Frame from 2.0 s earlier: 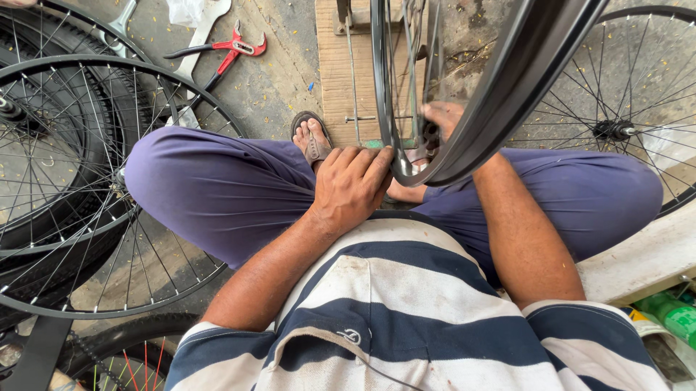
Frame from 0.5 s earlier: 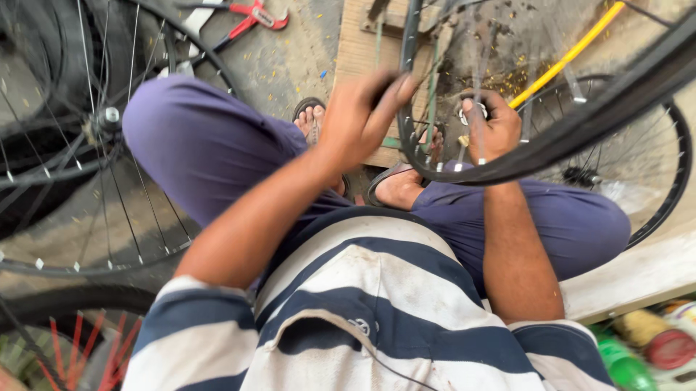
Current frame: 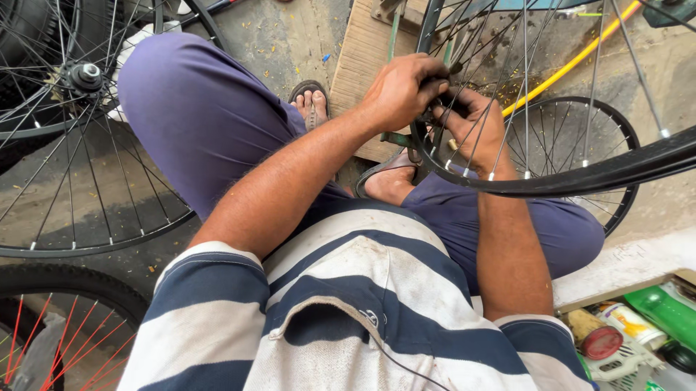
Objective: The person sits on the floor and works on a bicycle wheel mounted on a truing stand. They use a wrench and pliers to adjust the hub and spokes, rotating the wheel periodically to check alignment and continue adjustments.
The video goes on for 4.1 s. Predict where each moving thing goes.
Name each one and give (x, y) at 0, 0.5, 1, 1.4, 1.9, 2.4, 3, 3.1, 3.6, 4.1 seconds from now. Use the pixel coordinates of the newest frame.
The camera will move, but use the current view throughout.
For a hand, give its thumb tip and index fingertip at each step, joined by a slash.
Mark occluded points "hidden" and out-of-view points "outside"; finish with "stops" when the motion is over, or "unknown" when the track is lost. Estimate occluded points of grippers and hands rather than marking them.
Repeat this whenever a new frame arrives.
black spoked bicycle wheel: (544, 76) (543, 82) (541, 83) (544, 79) (547, 80) (543, 83) (586, 48) (571, 62) (557, 73) (557, 75)
small round metal spoke wrench: (438, 103) (432, 115) (428, 115) (421, 120) (434, 112) (434, 127) (442, 144) (439, 129) (428, 125) (435, 115)
left hand: (442, 83)/(442, 73) (428, 130)/(440, 102) (437, 126)/(426, 98) (436, 65)/(441, 38) (438, 91)/(441, 73) (438, 124)/(428, 98) (434, 145)/(457, 135) (438, 146)/(450, 133) (440, 76)/(430, 72) (442, 95)/(444, 79)
right hand: (435, 110)/(434, 95) (442, 133)/(444, 113) (444, 126)/(441, 105) (432, 115)/(433, 101) (437, 120)/(441, 100) (434, 140)/(449, 134) (446, 177)/(456, 168) (442, 173)/(449, 165) (433, 134)/(441, 116) (433, 114)/(437, 97)

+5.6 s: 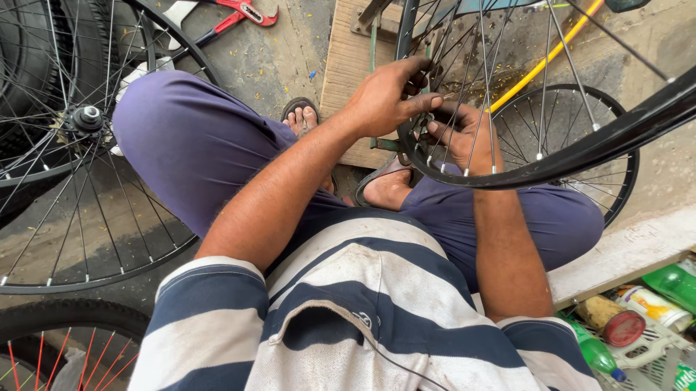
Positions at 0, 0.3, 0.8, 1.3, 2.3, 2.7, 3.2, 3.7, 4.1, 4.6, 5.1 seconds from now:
black spoked bicycle wheel: (533, 76) (531, 78) (528, 81) (530, 80) (518, 77) (513, 101) (471, 102) (475, 104) (474, 103) (516, 91) (524, 72)
small round metal spoke wrench: (423, 125) (418, 128) hidden hidden hidden hidden (441, 120) (430, 122) (417, 132) (437, 114) (419, 119)
left hand: (439, 102)/(428, 62) (439, 102)/(427, 61) (435, 102)/(425, 60) (436, 103)/(427, 62) (431, 94)/(422, 54) (460, 142)/(459, 116) (390, 175)/(402, 148) (392, 178)/(403, 151) (392, 176)/(403, 150) (401, 169)/(408, 142) (434, 92)/(426, 59)
right hand: (431, 125)/(431, 108) (425, 126)/(427, 106) (402, 119)/(410, 110) (405, 115)/(415, 122) (400, 117)/(413, 101) (421, 92)/(427, 79) (446, 123)/(453, 111) (421, 125)/(416, 118) (412, 119)/(407, 124) (432, 114)/(430, 104) (423, 124)/(422, 102)

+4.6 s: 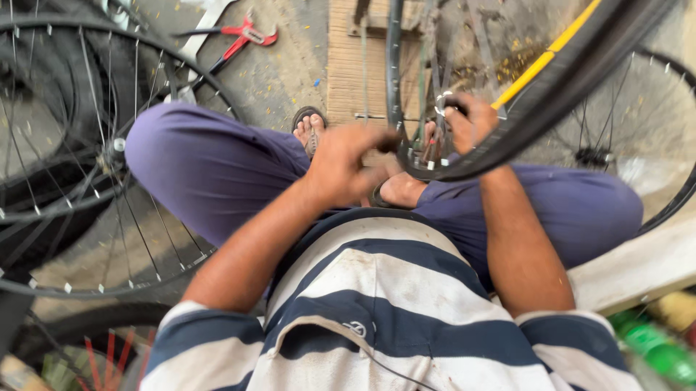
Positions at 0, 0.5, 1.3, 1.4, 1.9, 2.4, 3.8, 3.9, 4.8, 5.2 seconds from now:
black spoked bicycle wheel: (506, 71) (524, 47) (527, 46) (527, 45) (531, 37) (523, 45) (533, 34) (531, 37) (544, 11) (539, 5)
small round metal spoke wrench: (445, 104) (421, 113) (416, 115) (418, 117) (430, 129) (442, 142) (424, 100) (422, 103) (425, 109) (428, 140)
left hand: (393, 167)/(397, 139) (429, 82)/(419, 50) (434, 86)/(425, 53) (432, 85)/(422, 52) (433, 85)/(424, 55) (450, 91)/(440, 80) (417, 85)/(419, 65) (418, 86)/(421, 67) (420, 108)/(411, 86) (415, 149)/(447, 125)
right hand: (440, 105)/(437, 95) (425, 117)/(422, 95) (404, 123)/(409, 99) (398, 113)/(408, 93) (412, 115)/(431, 112) (454, 148)/(439, 112) (424, 110)/(423, 88) (421, 114)/(425, 94) (424, 125)/(430, 97) (448, 177)/(448, 165)

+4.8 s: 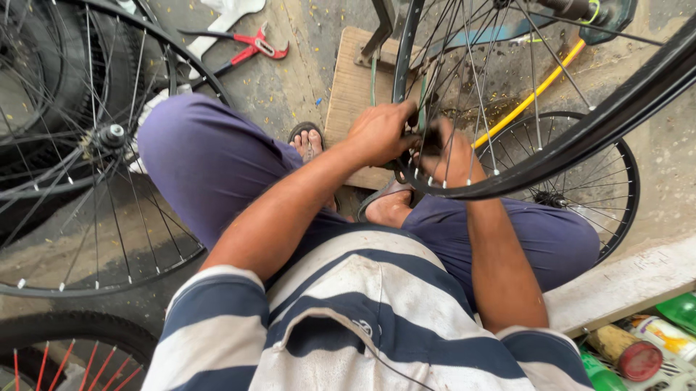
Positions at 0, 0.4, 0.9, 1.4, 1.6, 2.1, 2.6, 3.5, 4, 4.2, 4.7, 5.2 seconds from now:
black spoked bicycle wheel: (527, 76) (535, 71) (521, 98) (518, 98) (516, 100) (558, 36) (493, 22) (479, 121) (481, 124) (481, 125) (493, 123) (471, 126)
small round metal spoke wrench: (420, 141) (429, 167) (407, 120) (413, 142) (414, 147) (423, 161) (406, 137) (442, 121) stops
left hand: (416, 140)/(410, 119) (418, 174)/(445, 157) (413, 136)/(417, 115) (418, 154)/(414, 129) (419, 158)/(409, 139) (414, 169)/(436, 145) (396, 148)/(402, 122) (387, 195)/(396, 171) (389, 195)/(400, 171) (388, 196)/(400, 172) (427, 206)/(431, 184) (374, 163)/(375, 145)
right hand: (417, 155)/(425, 131) (445, 202)/(447, 191) (432, 200)/(438, 189) (435, 200)/(442, 189) (440, 202)/(449, 188) (472, 189)/(485, 174) (411, 141)/(414, 120) (429, 126)/(443, 107) stops

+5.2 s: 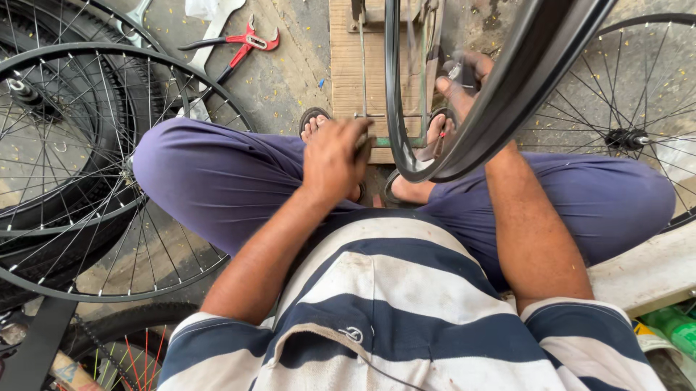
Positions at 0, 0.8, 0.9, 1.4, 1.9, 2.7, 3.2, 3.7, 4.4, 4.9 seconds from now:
black spoked bicycle wheel: (478, 74) (489, 70) (489, 70) (488, 73) (488, 70) (511, 57) (525, 13) (541, 14) (521, 3) outside
small round metal spoke wrench: (455, 72) (445, 74) (444, 75) (441, 79) (440, 79) (441, 80) (422, 98) (430, 107) (435, 140) (432, 110)
left hand: (374, 139)/(371, 120) (357, 112)/(352, 122) (362, 113)/(357, 106) (398, 176)/(397, 151) (398, 177)/(399, 152) (399, 178)/(400, 150) (417, 81)/(424, 67) (436, 126)/(425, 101) (417, 140)/(457, 123) (442, 113)/(420, 93)
right hand: (441, 84)/(456, 55) (430, 86)/(446, 58) (430, 88)/(445, 60) (429, 90)/(443, 62) (428, 94)/(439, 69) (432, 94)/(447, 65) (415, 111)/(427, 79) (447, 132)/(456, 107) (454, 172)/(461, 157) (445, 136)/(450, 108)

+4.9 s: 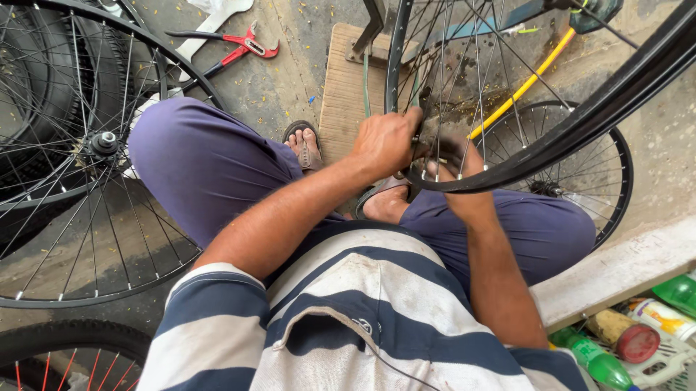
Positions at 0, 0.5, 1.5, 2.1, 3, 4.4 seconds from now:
black spoked bicycle wheel: (522, 74) (518, 89) (510, 94) (515, 96) (505, 99) (443, 115)
small round metal spoke wrench: (418, 141) (439, 138) (406, 140) (411, 135) (412, 142) hidden
left hand: (426, 145)/(409, 125) (425, 110)/(413, 66) (425, 111)/(414, 68) (414, 115)/(415, 107) (417, 138)/(405, 118) (407, 111)/(399, 75)
right hand: (431, 163)/(437, 141) (436, 149)/(443, 130) (396, 149)/(402, 130) (408, 131)/(411, 117) (418, 158)/(424, 148) (391, 125)/(387, 113)

